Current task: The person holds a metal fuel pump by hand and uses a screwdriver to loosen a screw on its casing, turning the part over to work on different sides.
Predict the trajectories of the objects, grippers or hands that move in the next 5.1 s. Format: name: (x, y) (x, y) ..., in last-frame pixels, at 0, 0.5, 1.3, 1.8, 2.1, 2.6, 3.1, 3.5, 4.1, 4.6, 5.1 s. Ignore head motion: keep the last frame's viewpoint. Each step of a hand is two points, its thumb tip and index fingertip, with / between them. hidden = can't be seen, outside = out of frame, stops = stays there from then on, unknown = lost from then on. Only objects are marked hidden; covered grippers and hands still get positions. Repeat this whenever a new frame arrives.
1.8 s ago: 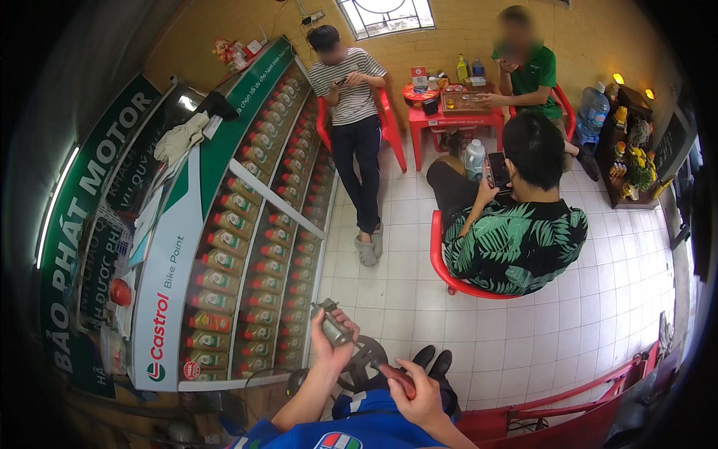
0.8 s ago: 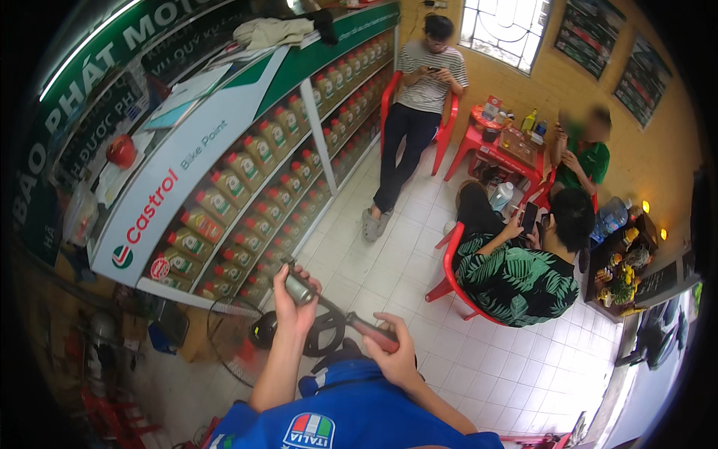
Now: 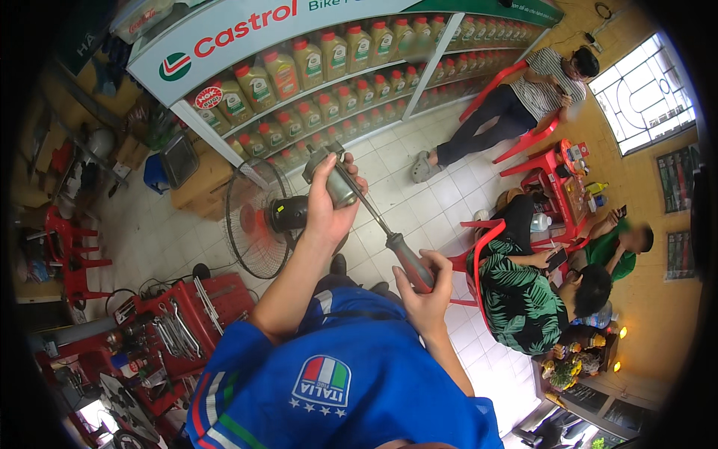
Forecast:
cylindrical metal fuel pump: (334, 180) (349, 176) (419, 170) (421, 171) (405, 173) (376, 173) (353, 161) (344, 158) (364, 148) (362, 146) (348, 140)
red and black screwdriver: (392, 237) (426, 253) (448, 250) (446, 247) (435, 244) (421, 233) (411, 223) (401, 216) (412, 205) (413, 200) (401, 199)
left hand: (330, 156)/(339, 157) (332, 153)/(363, 143) (413, 143)/(441, 135) (415, 149)/(438, 138) (399, 154)/(418, 145) (365, 152)/(389, 141) (337, 140)/(367, 125) (327, 138)/(354, 121) (349, 125)/(367, 114) (350, 126)/(365, 114) (332, 121)/(351, 107)
right hand: (397, 269)/(424, 251) (427, 289)/(446, 279) (444, 284)/(461, 278) (454, 285)/(466, 270) (462, 276)/(462, 261) (441, 267)/(451, 249) (430, 254)/(453, 238) (432, 249)/(435, 231) (443, 229)/(439, 213) (443, 225)/(443, 209) (424, 219)/(422, 204)

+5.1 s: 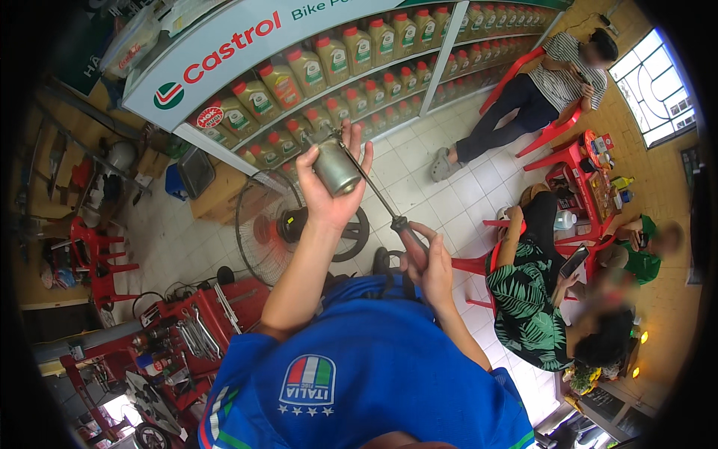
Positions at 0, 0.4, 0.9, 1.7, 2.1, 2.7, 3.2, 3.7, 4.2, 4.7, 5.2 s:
cylindrical metal fuel pump: (333, 164) (332, 167) (313, 168) (318, 168) (320, 166) (304, 169) (313, 165) (304, 167) (306, 169) (315, 169) (317, 167)
red and black screwdriver: (396, 219) (391, 221) (411, 222) (369, 226) (369, 226) (357, 223) (371, 215) (362, 216) (363, 222) (374, 221) (375, 222)
left hand: (313, 147)/(336, 127) (316, 150)/(337, 132) (268, 160)/(312, 139) (273, 165)/(306, 144) (276, 163)/(312, 142) (266, 165)/(298, 144) (275, 160)/(308, 143) (264, 165)/(296, 144) (268, 166)/(301, 146) (278, 163)/(309, 145) (282, 158)/(311, 143)
right hand: (419, 242)/(420, 223) (418, 238)/(412, 226) (433, 249)/(427, 238) (391, 250)/(393, 234) (390, 251)/(393, 235) (389, 248)/(386, 229) (416, 231)/(406, 205) (407, 227)/(396, 214) (398, 236)/(398, 214) (414, 241)/(405, 220) (424, 236)/(416, 218)

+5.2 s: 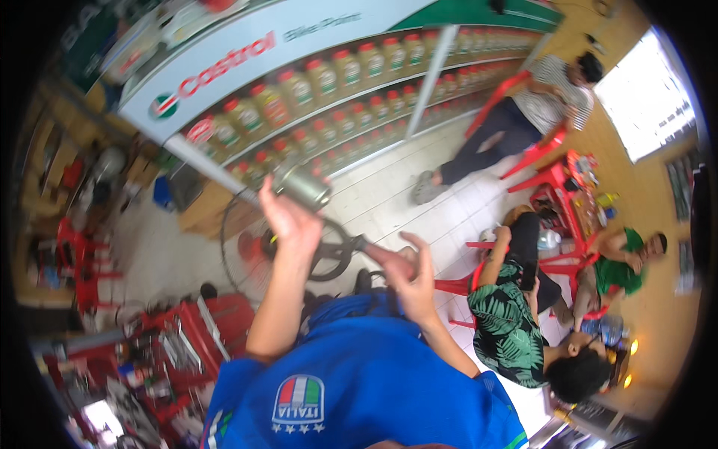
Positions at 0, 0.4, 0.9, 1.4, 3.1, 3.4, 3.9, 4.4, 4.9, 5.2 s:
cylindrical metal fuel pump: (301, 186) (305, 183) (339, 177) (344, 181) (305, 191) (291, 191) (237, 225) (285, 198) (306, 188) (314, 190)
red and black screwdriver: (355, 240) (356, 239) (384, 242) (389, 243) (369, 246) (364, 233) (318, 251) (352, 248) (364, 247) (365, 255)
left hand: (268, 177)/(295, 163) (275, 169)/(304, 158) (304, 160)/(336, 152) (310, 165)/(341, 158) (271, 181)/(303, 167) (257, 189)/(283, 171) (207, 231)/(225, 203) (250, 197)/(275, 174) (253, 187)/(298, 159) (257, 178)/(311, 154)
right hand: (402, 254)/(395, 237) (398, 253)/(388, 237) (413, 267)/(421, 244) (414, 271)/(424, 246) (411, 251)/(391, 244) (398, 250)/(389, 228) (359, 249)/(347, 239) (395, 261)/(388, 238) (400, 265)/(395, 251) (391, 276)/(388, 269)

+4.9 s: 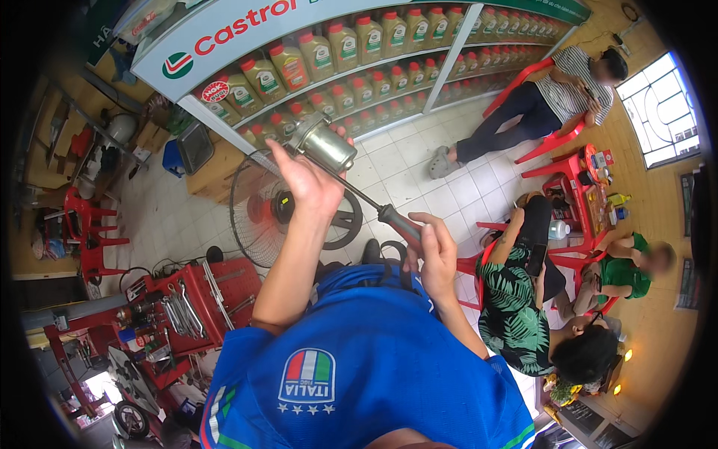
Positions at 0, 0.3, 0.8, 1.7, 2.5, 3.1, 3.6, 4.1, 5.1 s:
cylindrical metal fuel pump: (324, 145) (333, 147) (336, 145) (327, 146) (328, 139) (332, 143) (328, 147) (333, 144) (355, 141)
red and black screwdriver: (380, 209) (381, 218) (420, 212) (400, 203) (391, 206) (396, 200) (398, 204) (401, 205) (414, 208)
left hand: (269, 141)/(317, 115) (274, 131)/(332, 111) (318, 117)/(348, 98) (309, 123)/(333, 98) (307, 118)/(336, 98) (309, 123)/(334, 109) (308, 128)/(335, 123) (315, 124)/(339, 114) (329, 121)/(364, 114)
right hand: (417, 230)/(412, 216) (407, 241)/(403, 234) (452, 238)/(438, 232) (427, 231)/(416, 225) (418, 233)/(408, 223) (426, 233)/(417, 217) (422, 233)/(423, 214) (432, 238)/(431, 212) (438, 244)/(435, 225)

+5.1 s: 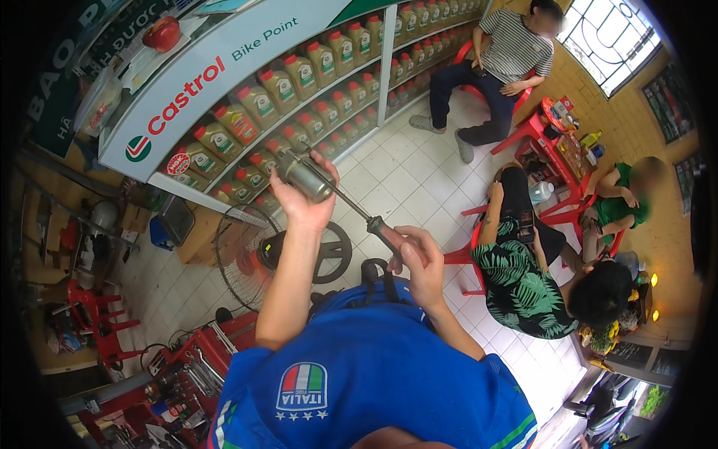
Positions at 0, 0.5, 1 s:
left hand: (278, 166)/(305, 150) (273, 167)/(304, 151) (260, 168)/(293, 151)
right hand: (402, 246)/(397, 229) (401, 241)/(397, 225) (404, 229)/(394, 218)

